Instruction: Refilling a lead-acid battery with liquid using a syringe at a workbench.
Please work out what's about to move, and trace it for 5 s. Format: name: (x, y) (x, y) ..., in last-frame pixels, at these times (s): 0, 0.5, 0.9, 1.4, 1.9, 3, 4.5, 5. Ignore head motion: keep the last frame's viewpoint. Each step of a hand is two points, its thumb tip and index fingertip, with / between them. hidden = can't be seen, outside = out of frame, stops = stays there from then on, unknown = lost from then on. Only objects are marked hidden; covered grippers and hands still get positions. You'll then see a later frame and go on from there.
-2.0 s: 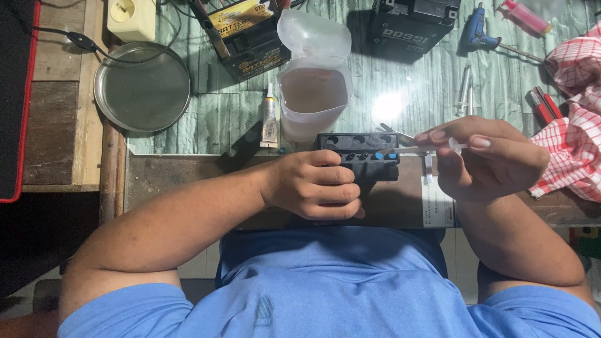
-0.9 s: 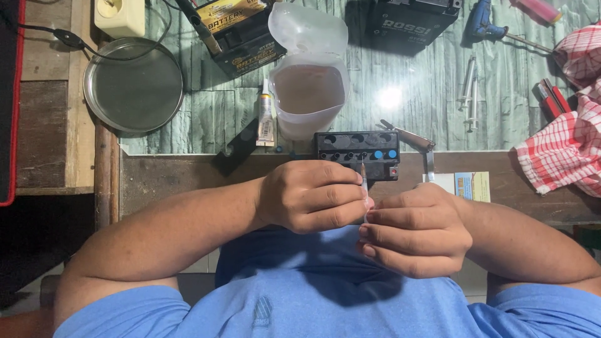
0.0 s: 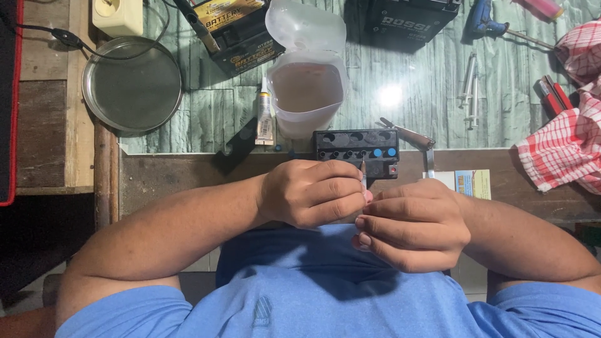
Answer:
thin plastic syringe with needle: (364, 188) (365, 188) (384, 190) (504, 63) (345, 35) (334, 19) (337, 23) (326, 25)
left hand: (359, 202)/(364, 197) (363, 199)/(363, 197) (366, 201)/(354, 197) (339, 254)/(314, 237) (354, 8)/outside (358, 16)/outside (333, 40)/(314, 14) (323, 38)/(327, 16)
right hand: (355, 234)/(370, 238) (359, 233)/(373, 240) (390, 233)/(406, 227) (586, 53)/(591, 41) outside outside outside (330, 20)/outside

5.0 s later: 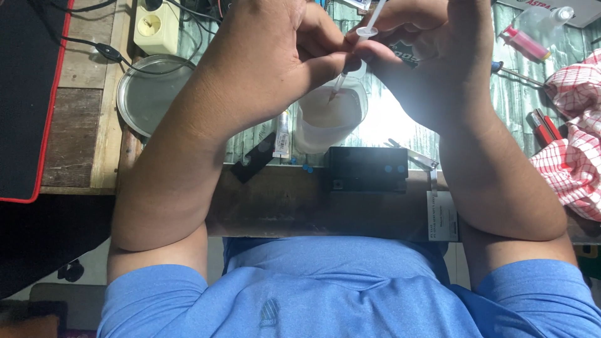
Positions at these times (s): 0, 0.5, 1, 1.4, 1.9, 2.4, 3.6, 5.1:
thin plastic syringe with needle: (355, 54) (485, 51) (456, 157) (445, 161) (437, 163) (437, 165) (433, 167) (437, 168)
left hand: (352, 65)/(357, 47) (346, 110)/(311, 88) (351, 226)/(330, 201) (344, 193)/(311, 190) (340, 197)/(322, 154) (338, 197)/(322, 154) stops
right hand: (357, 51)/outside (516, 25)/(516, 22) (465, 151)/(529, 153) (463, 151)/(518, 157) (443, 162)/(501, 165) (445, 163)/(502, 167) (445, 166)/(491, 174) (455, 165)/(492, 171)

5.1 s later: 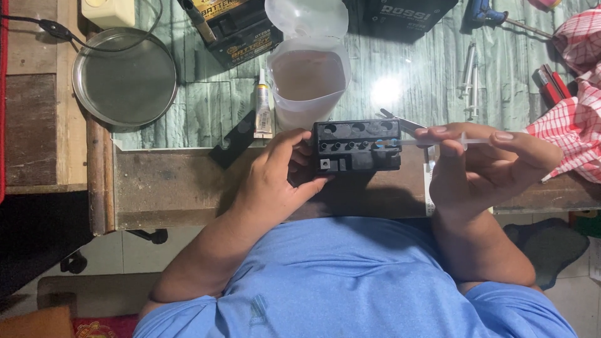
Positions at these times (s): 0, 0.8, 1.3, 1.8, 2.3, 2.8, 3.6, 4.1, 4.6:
thin plastic syringe with needle: (434, 143) (434, 145) (433, 150) (449, 151) (379, 191) (371, 183) stops
left hand: (325, 182)/(306, 134) (325, 182)/(307, 133) (325, 182)/(307, 133) (327, 189)/(301, 144) (371, 234)/(371, 233) (379, 229)/(386, 242) stops
right hand: (454, 137)/(497, 143) (454, 140)/(500, 148) (451, 148)/(497, 161) (468, 147)/(517, 160) (381, 224)/(385, 235) (375, 227)/(374, 230) (373, 227)/(375, 226) (375, 225)/(376, 224) (377, 224)/(377, 225)

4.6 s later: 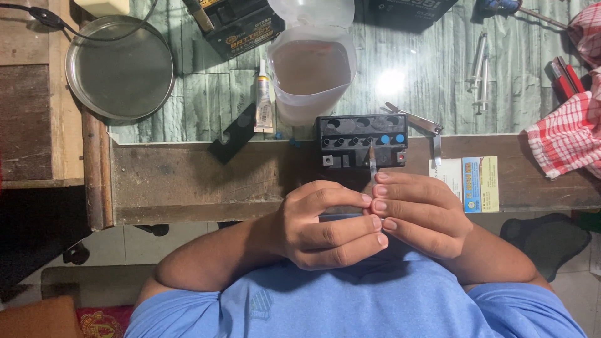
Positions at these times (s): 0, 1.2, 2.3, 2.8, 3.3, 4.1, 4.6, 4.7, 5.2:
thin plastic syringe with needle: (374, 178) (428, 148) (427, 152) (517, 113) outside outside outside stops
left hand: (379, 230)/(389, 244) (358, 233)/(342, 202) (354, 227)/(340, 202) (301, 222)/(291, 205) (382, 11)/outside (360, 5)/outside (362, 22)/outside (365, 26)/outside (364, 29)/outside
right hand: (379, 223)/(379, 225) (453, 144)/(497, 159) (443, 149)/(474, 159) (552, 124)/(598, 105) outside outside outside outside outside

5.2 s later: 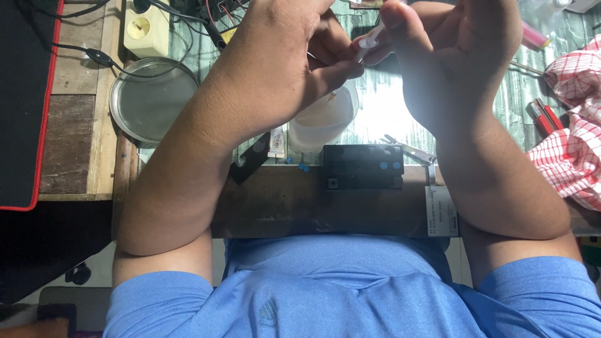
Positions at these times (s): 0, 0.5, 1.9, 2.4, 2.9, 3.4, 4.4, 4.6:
thin plastic syringe with needle: (359, 55) (357, 53) (497, 88) (434, 143) (420, 143) (398, 150) (391, 153) (392, 153)
left hand: (366, 75)/(351, 41) (362, 76)/(350, 55) (357, 137)/(330, 111) (362, 255)/(356, 251) (376, 253)/(362, 243) stops
right hand: (387, 5)/outside (391, 7)/(381, 14) (499, 44)/(434, 62) (490, 122)/(445, 132) (472, 124)/(430, 133) (435, 137)/(395, 134) (413, 146)/(379, 130) (415, 148)/(385, 139)

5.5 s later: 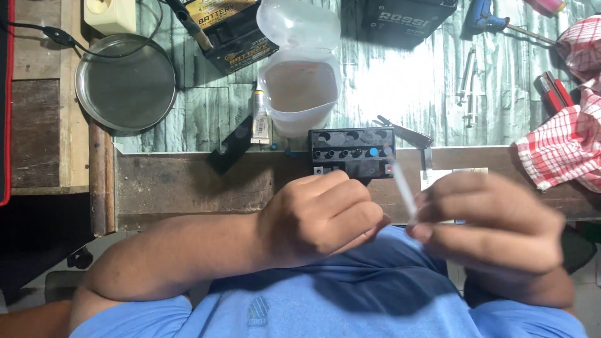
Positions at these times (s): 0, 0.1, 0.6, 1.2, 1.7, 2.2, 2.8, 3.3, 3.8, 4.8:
thin plastic syringe with needle: (404, 190) (391, 192) (360, 188) (360, 187) (361, 186) (360, 186) (361, 187) (357, 187) (357, 184) (358, 199)
left hand: (383, 214)/(367, 218) (385, 211)/(380, 208) (357, 233)/(364, 221) (359, 223)/(362, 214) (355, 225)/(365, 211) (356, 230)/(364, 213) (355, 228)/(362, 214) (352, 227)/(361, 212) (352, 222)/(360, 205) (360, 203)/(354, 198)
right hand: (412, 242)/(421, 229) (398, 245)/(406, 240) (359, 238)/(368, 246) (352, 236)/(361, 235) (349, 232)/(364, 239) (350, 237)/(366, 245) (349, 236)/(363, 244) (349, 236)/(361, 242) (345, 231)/(361, 232) (348, 270)/(365, 279)

